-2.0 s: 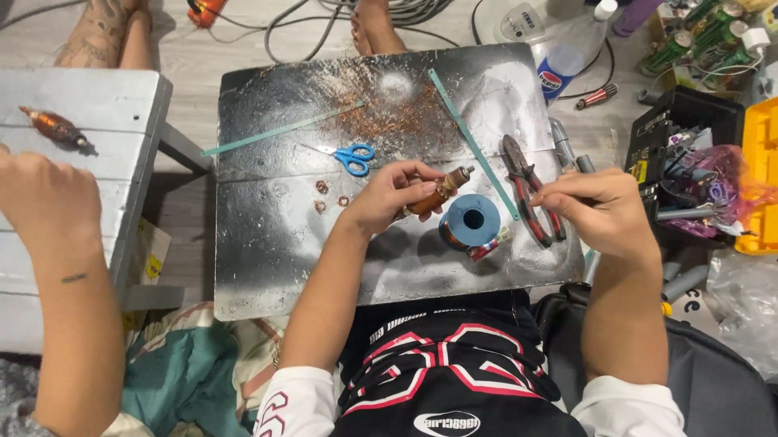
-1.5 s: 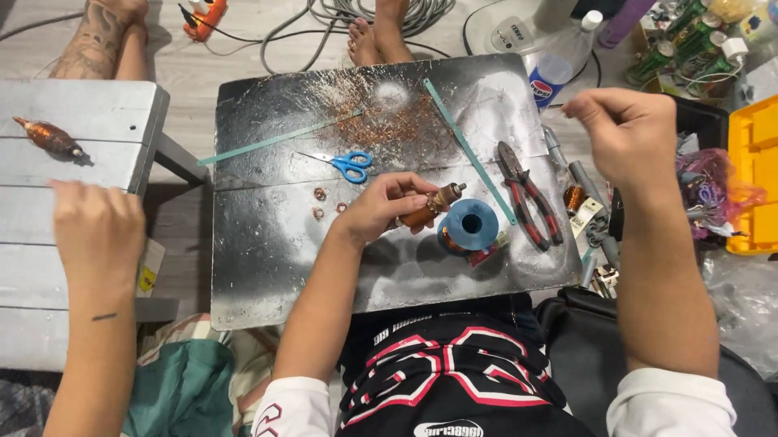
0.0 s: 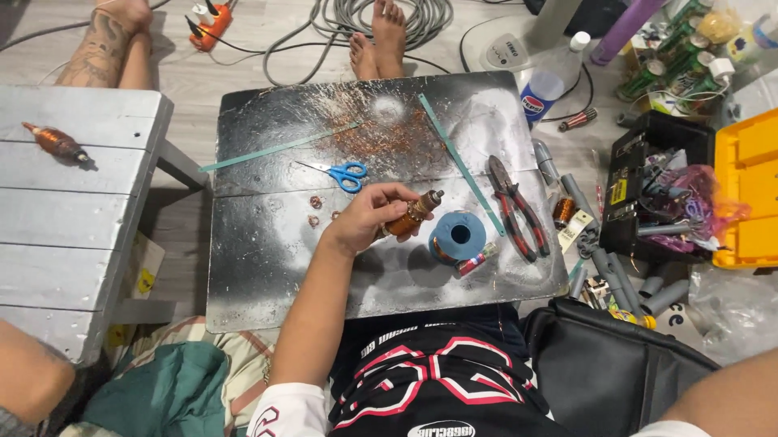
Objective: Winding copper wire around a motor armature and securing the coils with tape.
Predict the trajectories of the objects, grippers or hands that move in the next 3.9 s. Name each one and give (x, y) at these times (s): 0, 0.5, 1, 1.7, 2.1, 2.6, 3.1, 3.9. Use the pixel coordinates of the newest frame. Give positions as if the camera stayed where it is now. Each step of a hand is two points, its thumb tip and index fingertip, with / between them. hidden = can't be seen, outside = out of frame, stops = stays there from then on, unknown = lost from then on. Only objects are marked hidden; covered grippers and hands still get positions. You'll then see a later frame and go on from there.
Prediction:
copper-wound motor armature: (412, 215) (416, 225) (404, 206) (410, 206) (424, 209) (416, 207) (420, 198) (423, 214)
thin copper wire strand: hidden hidden hidden (457, 233) (516, 206) (513, 202) (493, 199) hidden
left hand: (407, 207)/(418, 197) (408, 216)/(420, 207) (396, 198)/(408, 188) (404, 198)/(414, 185) (416, 203)/(430, 190) (406, 199)/(420, 189) (421, 195)/(424, 184) (418, 209)/(431, 197)

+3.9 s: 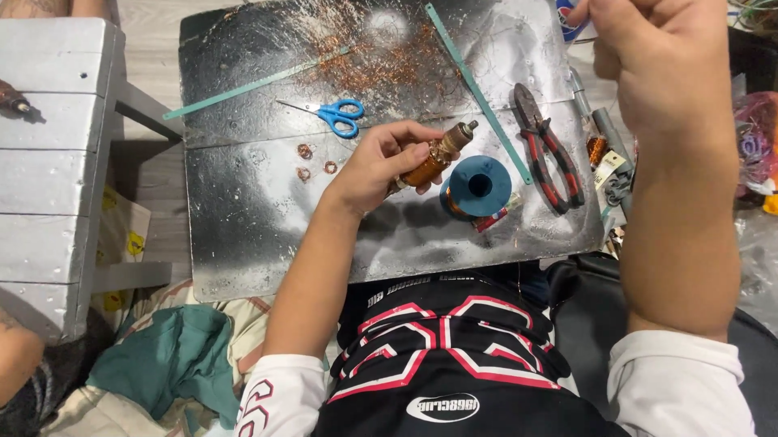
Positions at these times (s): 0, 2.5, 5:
right hand: outside/(583, 17) (635, 167)/(646, 120) unknown

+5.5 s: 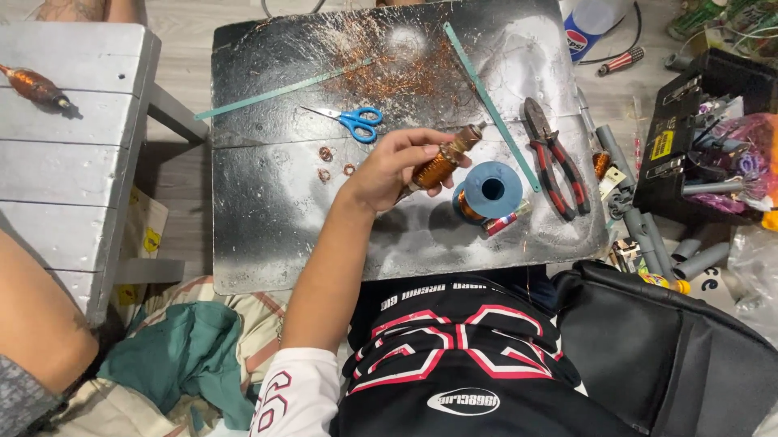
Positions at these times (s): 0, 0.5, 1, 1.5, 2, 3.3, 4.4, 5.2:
copper-wound motor armature: (442, 163) (436, 141) (438, 133) (430, 118) (437, 127) (411, 121) (451, 157) (403, 119)
thin copper wire strand: hidden hidden (453, 155) (458, 176) (434, 160) (534, 149) (513, 2) (604, 179)
left hand: (434, 147)/(454, 139) (425, 132)/(441, 116) (429, 127)/(433, 107) (435, 130)/(425, 103) (446, 133)/(432, 111) (397, 116)/(399, 97) (446, 164)/(448, 148) (395, 119)/(389, 100)

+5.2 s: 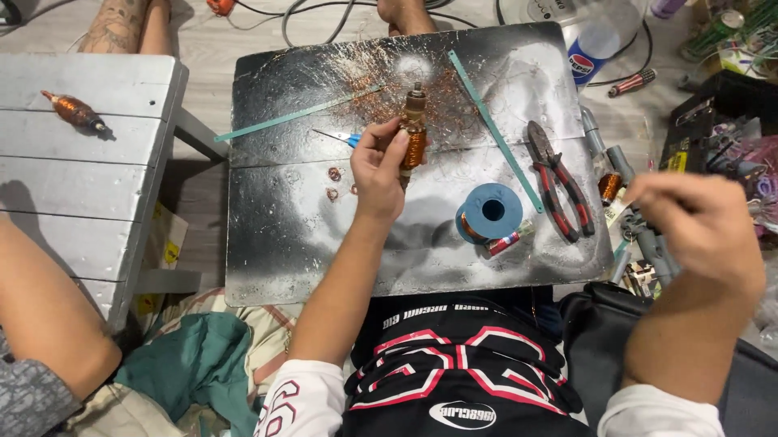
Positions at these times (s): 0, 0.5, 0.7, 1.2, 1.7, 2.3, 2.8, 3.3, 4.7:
copper-wound motor armature: (413, 140) (428, 148) (436, 152) (460, 161) (480, 178) (461, 170) (451, 153) (436, 157) (440, 157)
thin copper wire strand: (615, 198) (627, 200) (631, 200) (478, 166) (510, 121) (536, 181) (516, 197) (481, 188) (468, 149)
left hand: (405, 140)/(400, 122) (436, 158)/(425, 142) (444, 164)/(434, 145) (469, 170)/(461, 153) (478, 194)/(472, 178) (472, 180)/(467, 161) (440, 153)/(443, 136) (420, 136)/(418, 143) (423, 127)/(451, 147)
right hand: (643, 202)/(630, 194) (701, 222)/(687, 225) (668, 217)/(648, 201) (493, 184)/(484, 173) (528, 125)/(521, 116) (564, 192)/(552, 180) (554, 209)/(532, 201) (510, 199)/(496, 191) (486, 146)/(478, 150)

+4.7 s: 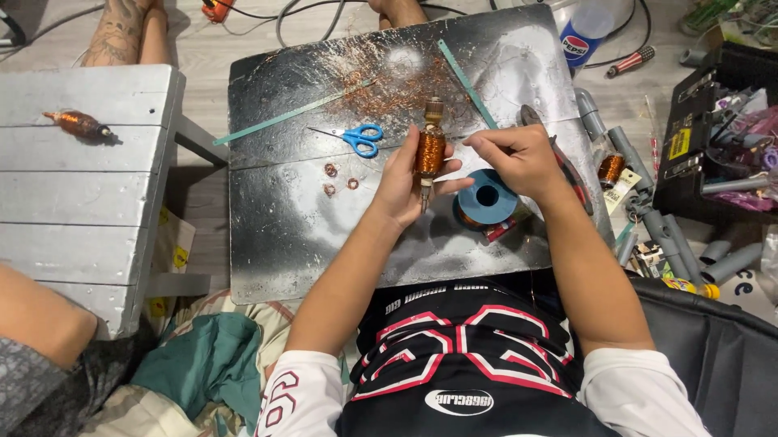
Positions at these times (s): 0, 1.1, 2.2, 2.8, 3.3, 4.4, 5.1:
left hand: (412, 123)/(441, 141) (442, 152)/(429, 145) (417, 125)/(452, 141) (411, 138)/(425, 136) (408, 128)/(434, 129) (417, 134)/(433, 132) (431, 143)/(442, 132)

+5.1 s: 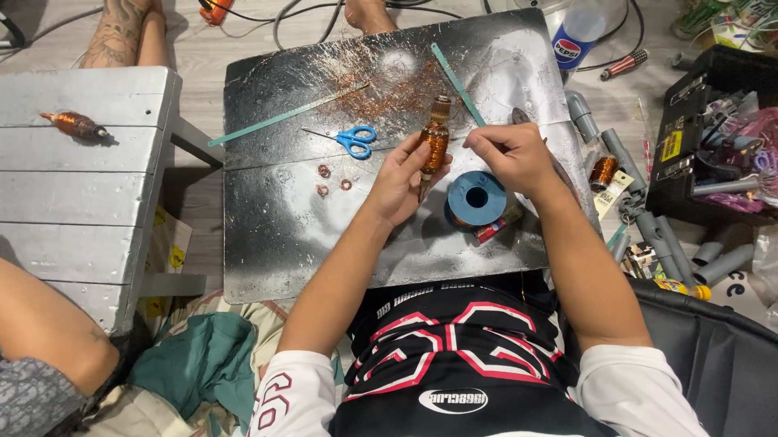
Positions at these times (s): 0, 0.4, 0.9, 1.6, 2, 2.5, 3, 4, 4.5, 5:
copper-wound motor armature: (434, 146) (438, 144) (432, 146) (426, 143) (431, 145) (420, 145) (430, 139) (421, 149) stops
left hand: (426, 143)/(436, 132) (418, 135)/(433, 124) (425, 142)/(436, 133) (431, 144)/(433, 126) (418, 133)/(438, 125) (410, 129)/(423, 131) (411, 127)/(434, 126) (407, 127)/(431, 139) (414, 132)/(432, 138) (424, 138)/(432, 142)

